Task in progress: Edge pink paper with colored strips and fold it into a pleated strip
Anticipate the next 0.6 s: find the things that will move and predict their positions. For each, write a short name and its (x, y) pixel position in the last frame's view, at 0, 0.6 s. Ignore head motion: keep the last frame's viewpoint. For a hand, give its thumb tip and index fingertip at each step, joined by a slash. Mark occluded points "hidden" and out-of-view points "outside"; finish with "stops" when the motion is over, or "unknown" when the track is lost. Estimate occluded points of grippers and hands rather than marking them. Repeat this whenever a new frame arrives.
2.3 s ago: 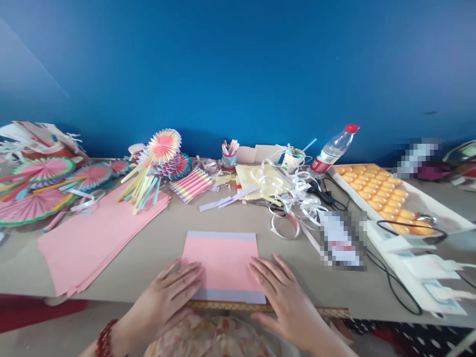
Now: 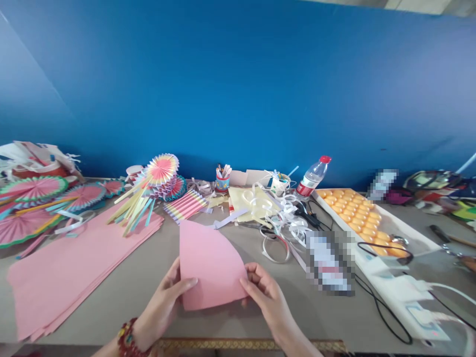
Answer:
right hand: (243, 276)/(241, 276) (254, 236)/(251, 233)

